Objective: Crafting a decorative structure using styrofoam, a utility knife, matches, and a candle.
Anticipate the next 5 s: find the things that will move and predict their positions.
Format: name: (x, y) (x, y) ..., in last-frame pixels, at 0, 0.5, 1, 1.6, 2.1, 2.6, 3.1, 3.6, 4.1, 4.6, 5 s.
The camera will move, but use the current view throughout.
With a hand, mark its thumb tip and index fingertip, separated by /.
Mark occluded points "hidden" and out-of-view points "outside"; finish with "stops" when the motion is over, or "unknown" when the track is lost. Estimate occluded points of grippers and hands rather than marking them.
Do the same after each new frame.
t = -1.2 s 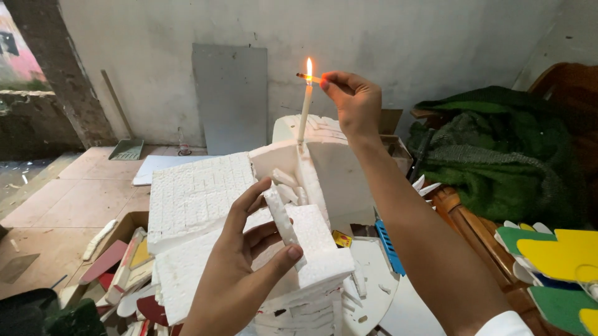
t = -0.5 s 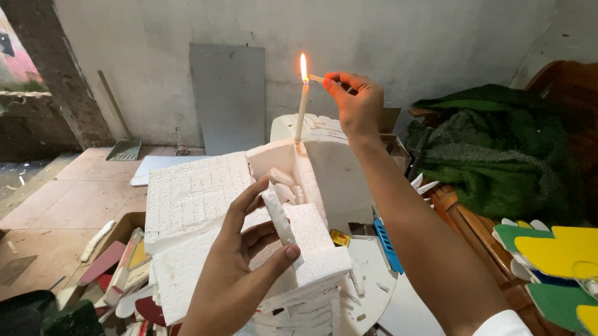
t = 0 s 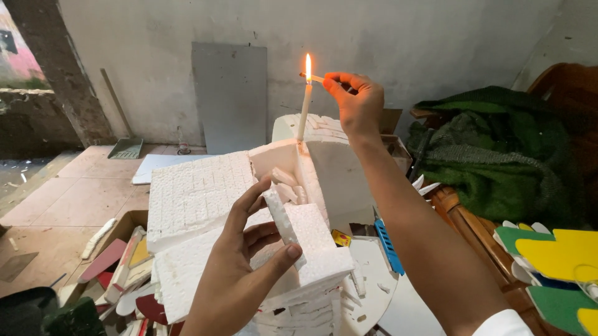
small white styrofoam block: (282, 223) (277, 219) (279, 220) (277, 220) (253, 218) (279, 249) (290, 258) (291, 259) (292, 257) (287, 257) (286, 255)
thin glue stick with burnt tip: (316, 78) (315, 75) (316, 75) (319, 75) (334, 85) (333, 224) (327, 229) (320, 224) (313, 224) (314, 283) (314, 291)
left hand: (299, 253)/(271, 183) (292, 252)/(268, 182) (293, 252)/(268, 182) (292, 253)/(266, 183) (257, 245)/(240, 177) (261, 256)/(272, 201) (280, 273)/(287, 208) (279, 269)/(288, 207) (277, 269)/(287, 209) (270, 266)/(283, 212) (269, 266)/(285, 215)
right hand: (327, 83)/(327, 79) (326, 81)/(328, 75) (328, 80)/(329, 76) (329, 81)/(331, 75) (351, 98)/(354, 88) (360, 232)/(362, 212) (351, 239)/(350, 225) (341, 236)/(343, 219) (335, 238)/(335, 222) (330, 290)/(328, 282) (330, 296)/(330, 287)

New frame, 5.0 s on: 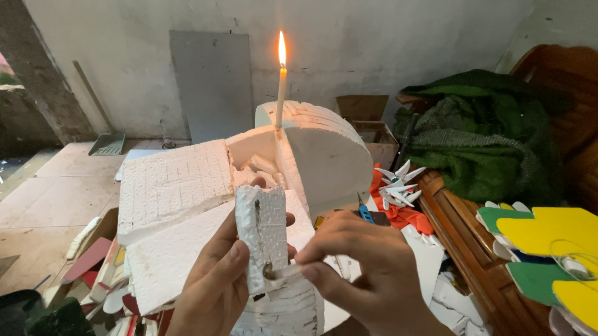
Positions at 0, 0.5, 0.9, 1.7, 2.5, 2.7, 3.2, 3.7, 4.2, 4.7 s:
thin glue stick with burnt tip: (286, 271) (286, 206) (288, 226) (288, 203) (290, 203) (298, 208) (283, 214) (277, 274) (282, 277) (326, 130)
left hand: (243, 249)/(260, 199) (244, 253)/(263, 204) (246, 253)/(266, 204) (241, 252)/(267, 203) (240, 249)/(270, 204) (239, 252)/(267, 203) (244, 253)/(267, 208) (227, 242)/(256, 195) (229, 244)/(257, 191) (233, 243)/(256, 194)
right hand: (302, 275)/(302, 266) (298, 217)/(305, 207) (300, 227)/(306, 221) (314, 212)/(301, 200) (314, 213)/(306, 202) (325, 216)/(317, 208) (301, 222)/(294, 211) (293, 280)/(289, 271) (299, 284)/(299, 271) (332, 140)/(337, 126)

